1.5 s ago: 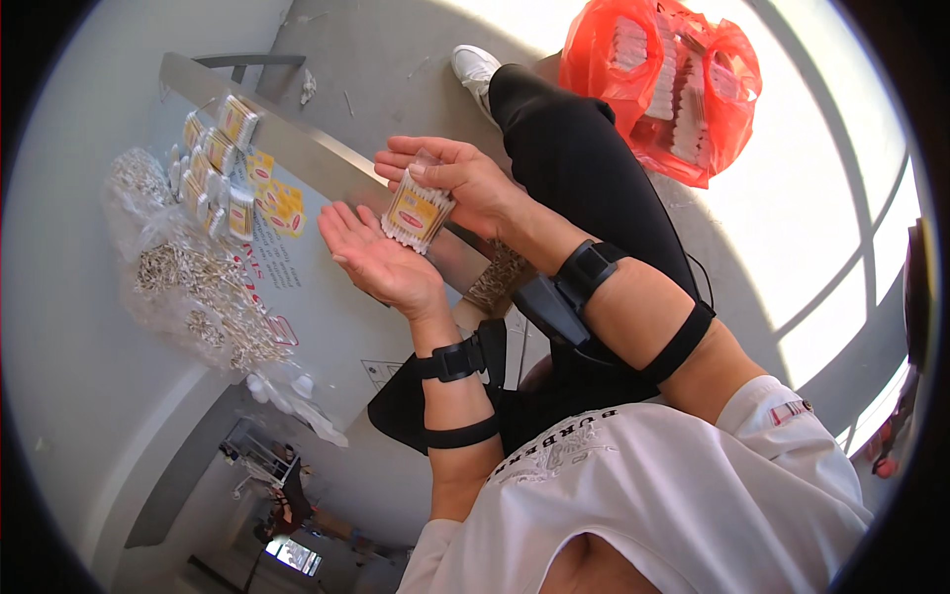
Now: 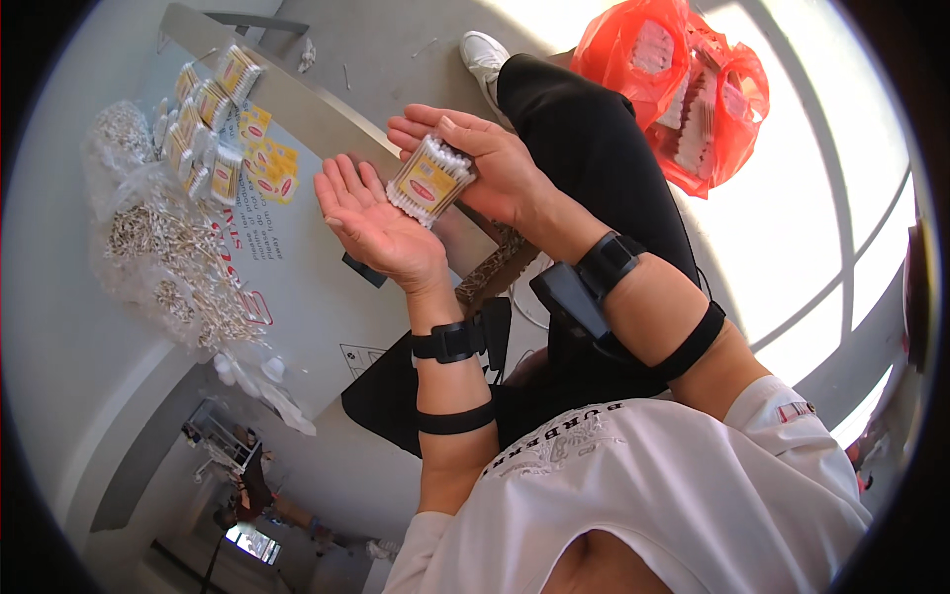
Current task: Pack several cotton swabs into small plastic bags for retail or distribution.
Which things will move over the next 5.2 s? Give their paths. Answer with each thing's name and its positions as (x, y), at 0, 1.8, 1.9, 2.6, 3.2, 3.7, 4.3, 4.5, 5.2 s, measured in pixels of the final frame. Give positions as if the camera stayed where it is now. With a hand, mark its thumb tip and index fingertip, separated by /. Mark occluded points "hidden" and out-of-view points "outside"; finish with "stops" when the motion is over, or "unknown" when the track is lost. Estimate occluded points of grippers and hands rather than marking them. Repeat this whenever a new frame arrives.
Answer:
clear pack of cotton swabs with yellow label: (430, 180) (438, 170) (441, 167) (440, 176) (431, 183) (440, 168) (444, 162) (437, 170) (477, 117)
left hand: (323, 220)/(318, 171) (339, 183)/(305, 132) (353, 156)/(314, 109) (318, 180)/(301, 119) (321, 212)/(317, 154) (472, 202)/(389, 171) (406, 233)/(355, 219) (381, 240)/(352, 226) (387, 235)/(363, 219)
right hand: (441, 118)/(407, 112) (479, 85)/(415, 110) (484, 82)/(413, 111) (505, 77)/(414, 111) (435, 121)/(402, 115) (436, 134)/(422, 114) (453, 129)/(460, 85) (418, 147)/(409, 106) (408, 99)/(404, 53)

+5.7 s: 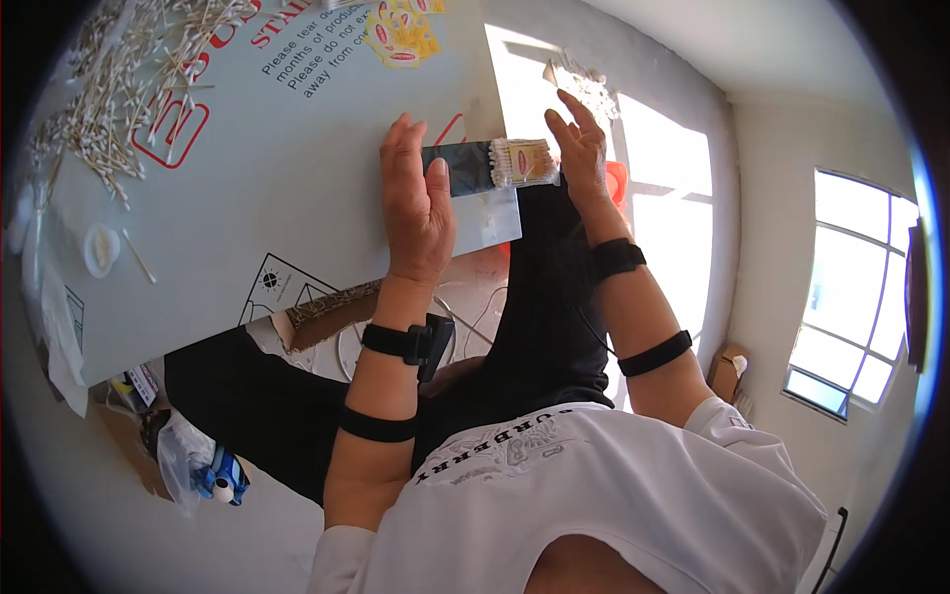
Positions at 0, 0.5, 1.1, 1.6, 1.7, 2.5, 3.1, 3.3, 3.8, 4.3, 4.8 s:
clear pack of cotton swabs with yellow label: (522, 162) (488, 165) (477, 164) (479, 168) (477, 167) (507, 162) (494, 161) (533, 163) (573, 255) (567, 303) (584, 347)
left hand: (446, 166)/(427, 127) (481, 153)/(456, 116) (500, 163)/(457, 124) (490, 174)/(442, 147) (492, 173)/(443, 148) (489, 176)/(446, 135) (488, 182)/(472, 137) (503, 172)/(499, 130) (583, 272)/(614, 255) (580, 336)/(613, 328) (591, 386)/(630, 372)
right hand: (530, 123)/(548, 91) (501, 191)/(493, 139) (478, 195)/(477, 147) (481, 200)/(478, 144) (479, 199)/(475, 146) (540, 132)/(523, 124) (522, 128)/(520, 147) (553, 131)/(537, 140) (529, 226)/(511, 226) (511, 253)/(491, 269) (521, 317)/(518, 341)

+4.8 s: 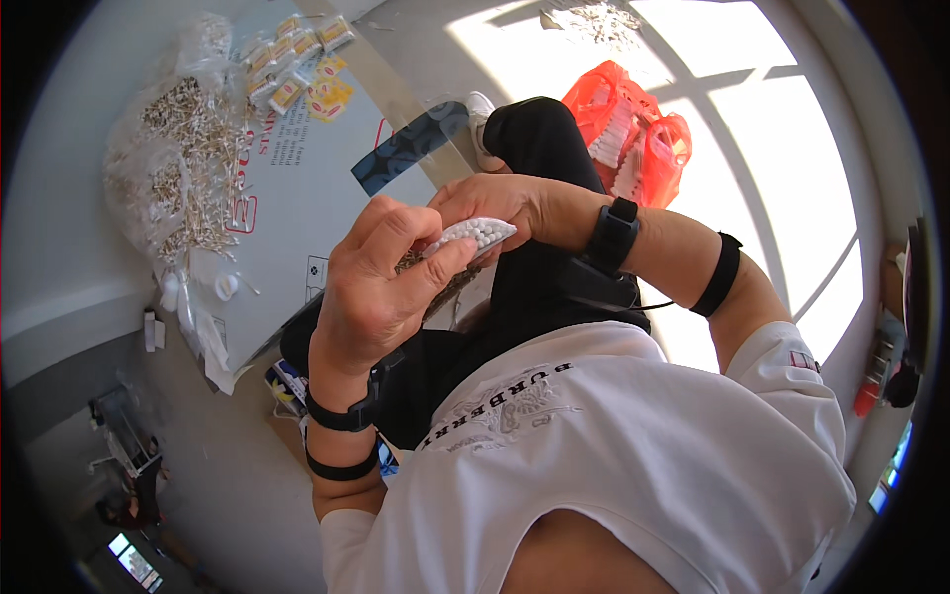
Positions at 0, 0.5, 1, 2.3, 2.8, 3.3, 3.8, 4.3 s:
clear pack of cotton swabs with yellow label: (472, 236) (476, 239) (482, 245) (400, 183) (399, 185) (390, 186) (396, 184) (404, 179)
left hand: (452, 267)/(469, 239) (465, 265)/(504, 236) (468, 270)/(459, 258) (385, 185)/(384, 183) (388, 183)/(386, 183) (366, 194)/(359, 187) (388, 182)/(380, 184) (390, 183)/(383, 183)
right hand: (422, 232)/(428, 251) (426, 254)/(431, 266) (423, 238)/(441, 258) (411, 174)/(412, 167) (403, 181)/(406, 172) (403, 177)/(402, 168) (404, 178)/(407, 169) (415, 172)/(419, 164)

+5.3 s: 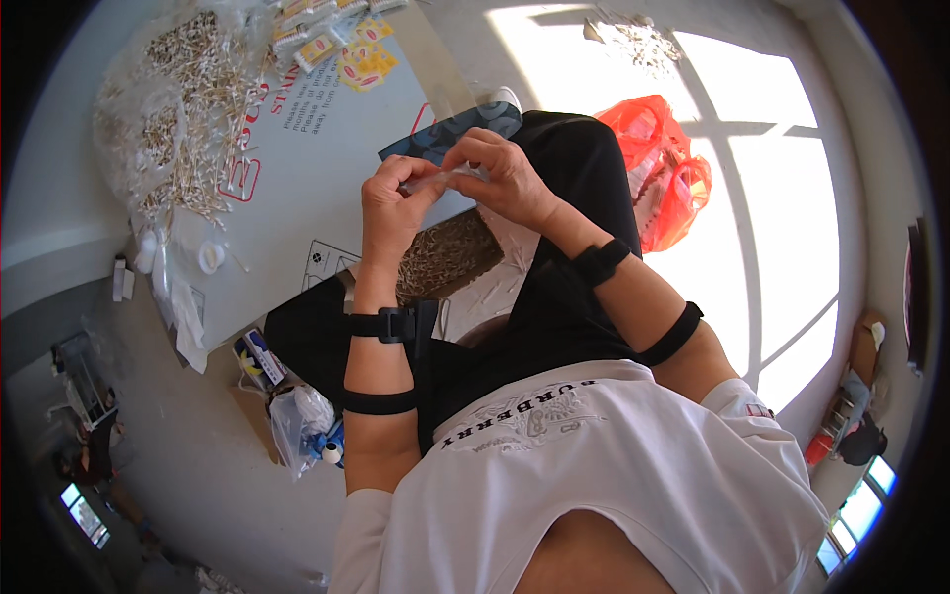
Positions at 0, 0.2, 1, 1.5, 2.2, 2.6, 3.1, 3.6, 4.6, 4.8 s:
clear pack of cotton swabs with yellow label: (442, 180) (444, 181) (441, 183) (438, 181) (437, 179) (436, 182) (441, 184) (434, 178) (478, 179) (473, 177)
left hand: (443, 183)/(436, 175) (441, 183)/(435, 178) (444, 194)/(438, 176) (445, 190)/(437, 175) (448, 186)/(438, 175) (444, 187)/(437, 172) (431, 187)/(435, 178) (440, 195)/(435, 171) (472, 171)/(463, 164) (464, 172)/(456, 165)
right hand: (455, 183)/(454, 170) (456, 183)/(453, 172) (462, 188)/(453, 171) (456, 187)/(451, 172) (455, 183)/(454, 169) (456, 186)/(456, 174) (453, 192)/(450, 177) (447, 182)/(445, 167) (474, 157)/(465, 152) (476, 157)/(470, 154)

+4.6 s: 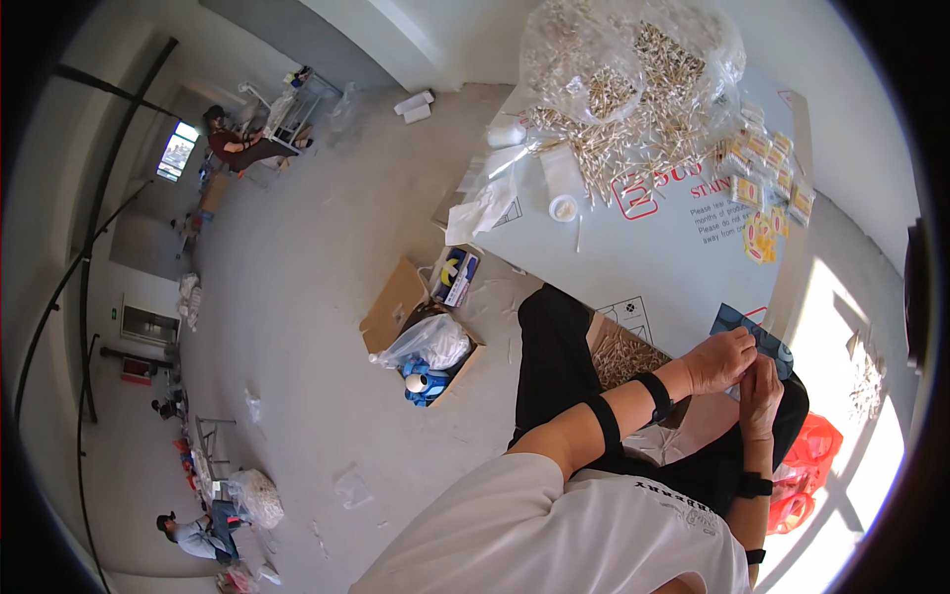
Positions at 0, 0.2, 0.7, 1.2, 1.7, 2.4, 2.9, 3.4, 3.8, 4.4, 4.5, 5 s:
clear pack of cotton swabs with yellow label: (741, 380) (740, 376) (744, 350) (703, 338) (701, 338) (698, 337) (711, 338) (719, 329) stops
left hand: (742, 372)/(744, 363) (739, 368)/(742, 360) (724, 349)/(723, 346) (696, 342)/(706, 329) (743, 343)/(759, 307) (676, 357)/(675, 355) (702, 346)/(710, 338) (716, 330)/(717, 325) (716, 314)/(719, 316) (714, 331)/(724, 316) stops
right hand: (752, 367)/(753, 360) (752, 367)/(753, 363) (751, 365)/(751, 362) (708, 385)/(712, 380) (720, 394)/(718, 399) (705, 365)/(702, 373) (724, 354)/(725, 364) (735, 338)/(740, 336) (738, 334)/(741, 331) (727, 338)/(736, 321) stops

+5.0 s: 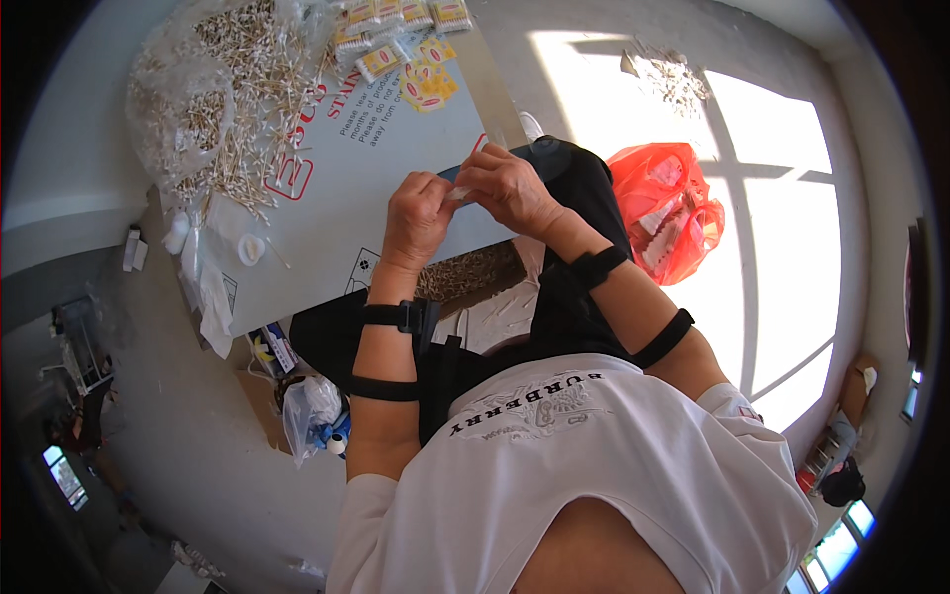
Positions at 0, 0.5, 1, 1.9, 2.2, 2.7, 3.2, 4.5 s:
clear pack of cotton swabs with yellow label: (456, 195) (463, 196) (467, 190) (345, 44) stops
stack of empty small plastic bags: (215, 321) (215, 321) (215, 321) (215, 321) (215, 321) (218, 327) (257, 228) (219, 309)
single empty clear plastic bag: hidden hidden hidden hidden hidden hidden (328, 223) (432, 238)
left hand: (453, 202)/(449, 188) (455, 203)/(451, 193) (450, 191)/(451, 186) (234, 254)/(228, 253) (241, 246)/(228, 240) (230, 258)/(230, 261) (311, 256)/(294, 227) (260, 249)/(264, 249)
right hand: (470, 200)/(463, 186) (472, 202)/(468, 187) (479, 191)/(478, 182) (400, 82)/(396, 75) (412, 173)/(413, 173) (348, 212)/(354, 216) (365, 205)/(358, 212) (420, 222)/(415, 224)

